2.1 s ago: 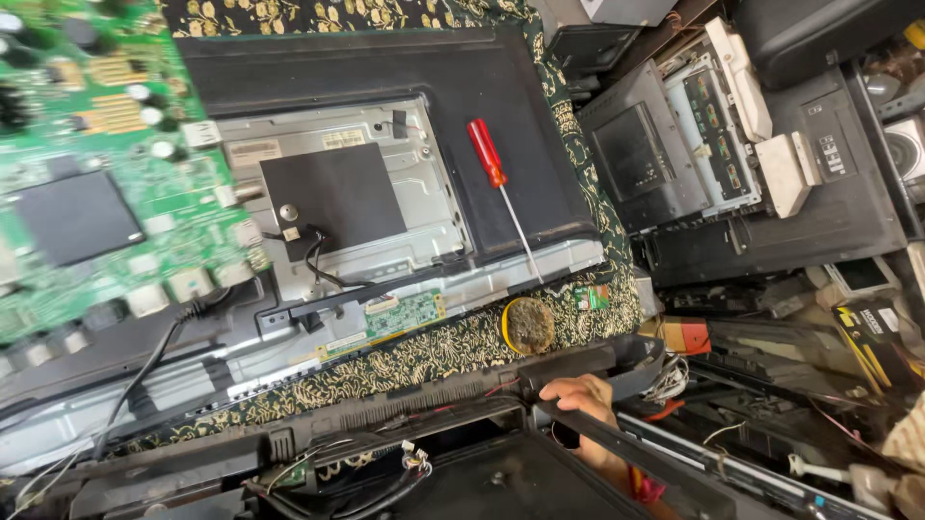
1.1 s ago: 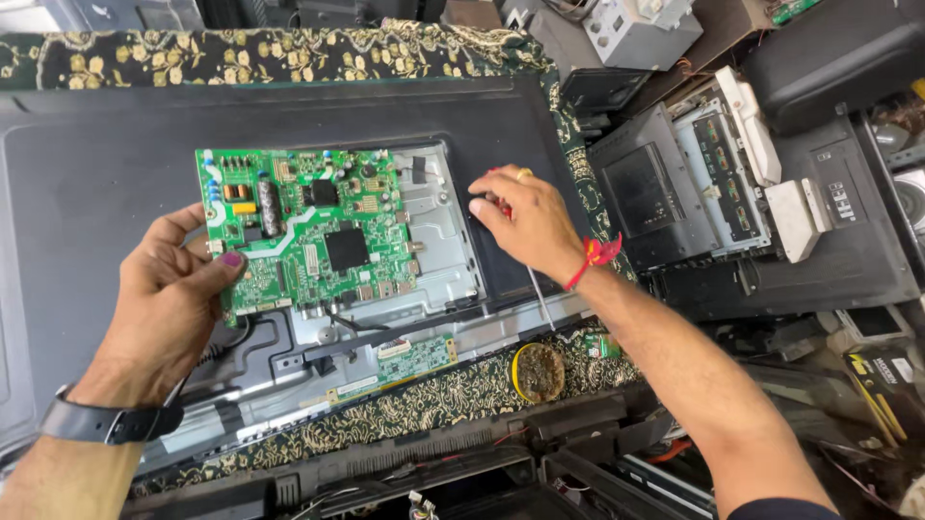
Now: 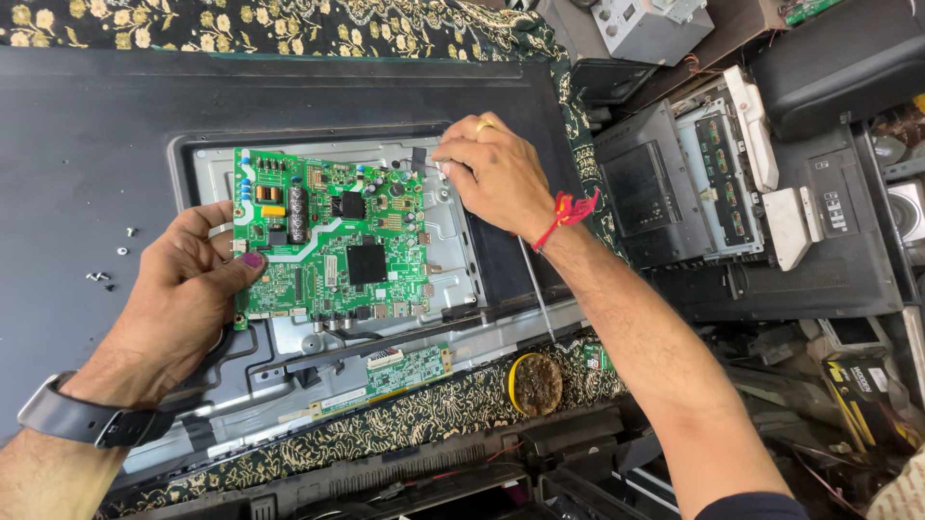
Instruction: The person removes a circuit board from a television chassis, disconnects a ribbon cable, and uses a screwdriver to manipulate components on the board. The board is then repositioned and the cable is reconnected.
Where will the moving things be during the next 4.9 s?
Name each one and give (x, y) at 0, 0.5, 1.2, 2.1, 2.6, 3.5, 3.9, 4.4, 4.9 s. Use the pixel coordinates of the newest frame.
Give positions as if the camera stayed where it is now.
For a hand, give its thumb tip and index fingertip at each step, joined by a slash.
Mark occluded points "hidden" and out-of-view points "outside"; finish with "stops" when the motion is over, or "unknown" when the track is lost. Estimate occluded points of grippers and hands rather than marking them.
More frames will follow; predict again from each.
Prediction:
thin wire with small white connector: (439, 168) (421, 175) (416, 178) (419, 178) (420, 188) (419, 180) (419, 179) (418, 177) (417, 169)
right hand: (448, 167)/(438, 160) (437, 169)/(425, 159) (447, 181)/(431, 186) (430, 183)/(425, 181) (430, 190)/(421, 186) (428, 179)/(417, 171) (427, 179)/(412, 174) (431, 179)/(420, 177) (432, 174)/(415, 158)

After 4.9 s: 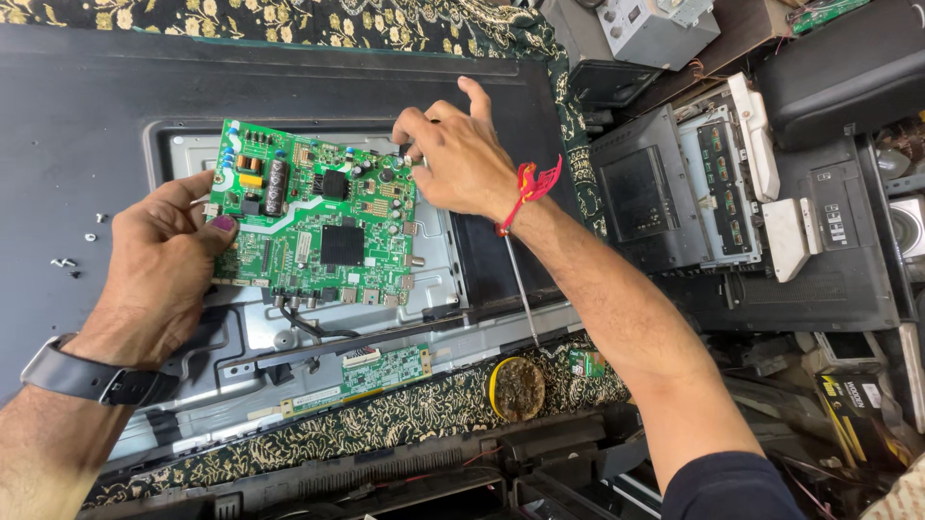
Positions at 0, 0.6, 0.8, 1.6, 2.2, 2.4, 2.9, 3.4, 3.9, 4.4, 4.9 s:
green circuit board: (315, 218) (317, 222) (337, 221) (336, 223) (347, 230) (348, 234) (354, 237) (359, 241) (353, 245) stops
thin wire with small white connector: (406, 159) hidden hidden hidden (428, 165) stops
left hand: (230, 227)/(231, 181) (236, 231)/(237, 187) (259, 231)/(256, 187) (272, 253)/(257, 215) (277, 256)/(270, 222) (280, 255)/(272, 222) (286, 268)/(258, 249) (285, 265)/(275, 253) (281, 271)/(269, 245) (284, 283)/(275, 252) (278, 287)/(277, 259)
right hand: (421, 164)/(404, 147) (419, 164)/(403, 136) (439, 168)/(441, 112) (459, 225)/(463, 189) (461, 232)/(467, 197) (456, 235)/(462, 200) (471, 257)/(477, 225) (478, 277)/(476, 250) (453, 273)/(451, 258) stops

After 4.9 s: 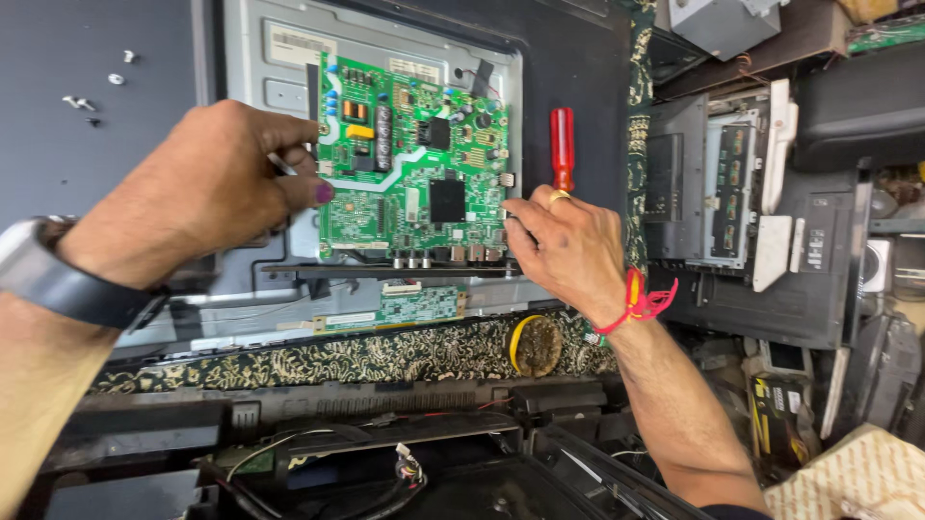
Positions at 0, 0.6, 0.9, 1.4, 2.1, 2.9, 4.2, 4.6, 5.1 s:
green circuit board: (413, 168) (420, 165) (431, 158) (424, 156) (434, 167) (444, 167) (437, 172) (418, 178) (411, 173)
long black plastic bracket strip: (393, 273) (393, 273) (393, 273) (393, 273) (393, 273) (408, 275) (372, 270) stops
short black cable with connector: (342, 247) (342, 247) (342, 247) (335, 254) (325, 266) (392, 260) (355, 229) (324, 251) (333, 235)
left hand: (322, 192)/(322, 158) (323, 160)/(344, 133) (325, 183)/(325, 152) (346, 246)/(319, 174) (340, 273)/(315, 256) (361, 313)/(369, 292) (345, 247)/(352, 169) (323, 272)/(320, 244) (265, 263)/(288, 223)
right hand: (509, 223)/(507, 206) (413, 280)/(438, 225) (417, 271)/(443, 223) (414, 281)/(456, 251) (412, 286)/(434, 228) (426, 259)/(432, 224) (380, 254)/(392, 248) (378, 253)/(384, 242) (391, 268)/(397, 241)

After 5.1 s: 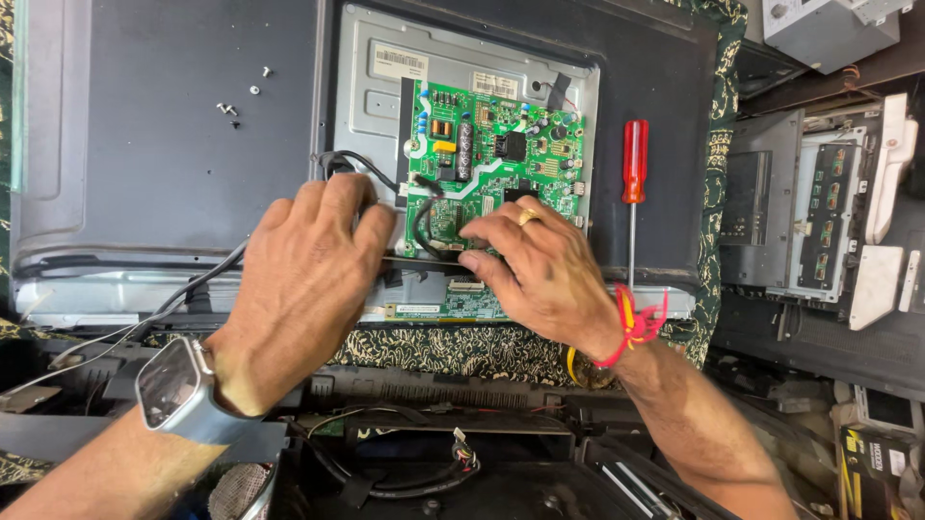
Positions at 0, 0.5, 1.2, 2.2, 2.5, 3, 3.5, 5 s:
short black cable with connector: (419, 231) (419, 231) (419, 231) (416, 242) (441, 259) (448, 257) (449, 258) (431, 226)
left hand: (364, 251)/(384, 218) (347, 275)/(382, 250) (350, 227)/(371, 200) (404, 243)/(422, 167) (413, 240)/(446, 218) (439, 253)/(444, 244) (431, 246)/(431, 234) (411, 219)/(425, 150)
right hand: (467, 264)/(475, 239) (518, 294)/(532, 290) (518, 237)/(528, 225) (461, 246)/(466, 226) (464, 244)/(482, 225) (463, 240)/(482, 217) (459, 251)/(461, 227) (478, 213)/(454, 174)

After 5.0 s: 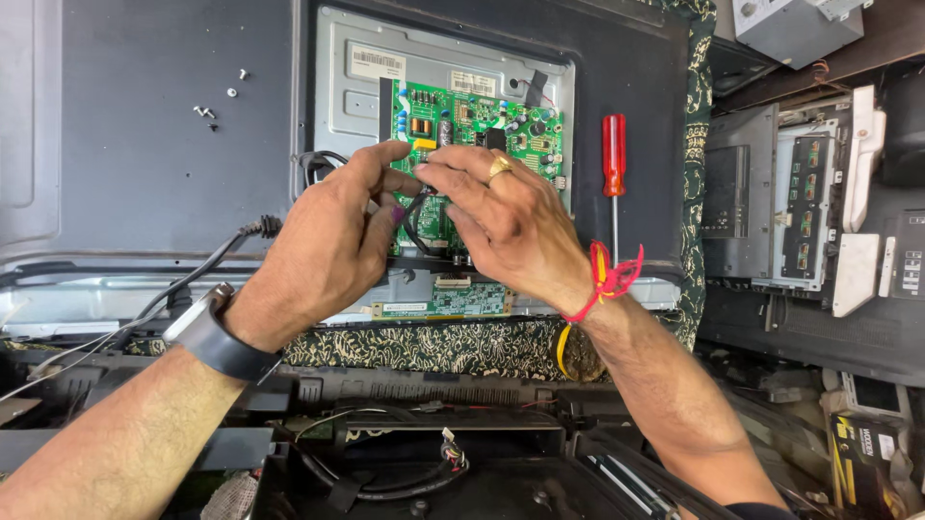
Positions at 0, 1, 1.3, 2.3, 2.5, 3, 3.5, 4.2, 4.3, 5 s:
green circuit board: (477, 173) (481, 179) (474, 175) (483, 176) (480, 176) (475, 174) (481, 167) (460, 134) (450, 124) (436, 124)
short black cable with connector: (409, 224) (374, 215) (363, 217) (408, 254) (410, 256) (416, 258) (412, 241) (421, 238) stops
left hand: (388, 218)/(398, 149) (391, 224)/(369, 194) (385, 234)/(369, 193) (387, 216)/(376, 216) (391, 222)/(376, 220) (389, 243)/(376, 192) (381, 246)/(367, 188) (379, 209)/(368, 184) (377, 188)/(369, 163) (330, 152)/(331, 141)
right hand: (455, 209)/(428, 171) (517, 169)/(528, 105) (474, 168)/(486, 95) (478, 168)/(507, 90) (475, 172)/(507, 98) (475, 166)/(506, 93) (472, 160)/(500, 95) (463, 127)/(504, 54) (458, 122)/(498, 51) (573, 67)/(562, 49)

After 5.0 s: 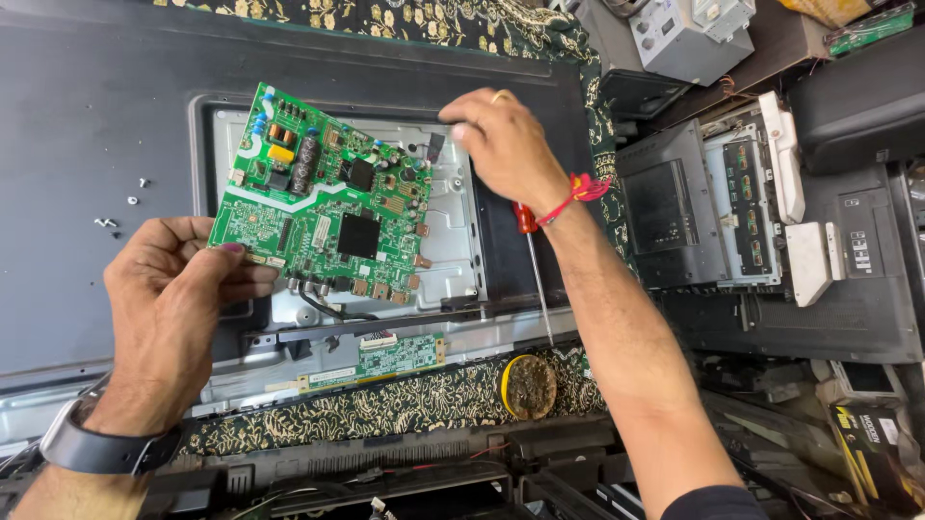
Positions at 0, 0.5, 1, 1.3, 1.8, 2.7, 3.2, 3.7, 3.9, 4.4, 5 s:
green circuit board: (327, 199) (320, 205) (319, 206) (315, 201) (306, 170) (294, 116) (294, 112) (266, 111) (245, 81) (371, 113) (381, 174)
thin wire with small white connector: (449, 156) (426, 169) (429, 172) (424, 169) (427, 167) (421, 166) (417, 165) (419, 166) (427, 166) hidden hidden
left hand: (225, 242)/(226, 231) (247, 240)/(221, 223) (242, 242)/(223, 220) (238, 238)/(216, 217) (243, 173)/(214, 141) (299, 165)/(205, 85) (295, 158)/(208, 82) (254, 144)/(178, 61) (233, 123)/(122, 41) (298, 185)/(255, 125) (325, 293)/(286, 233)
right hand: (456, 128)/(444, 114) (431, 170)/(427, 170) (434, 174)/(434, 174) (427, 165)/(429, 164) (434, 163)/(438, 165) (427, 162)/(433, 161) (425, 171)/(425, 167) (427, 165)/(429, 164) (425, 141)/(422, 119) (465, 134)/(458, 104) (473, 195)/(467, 163)

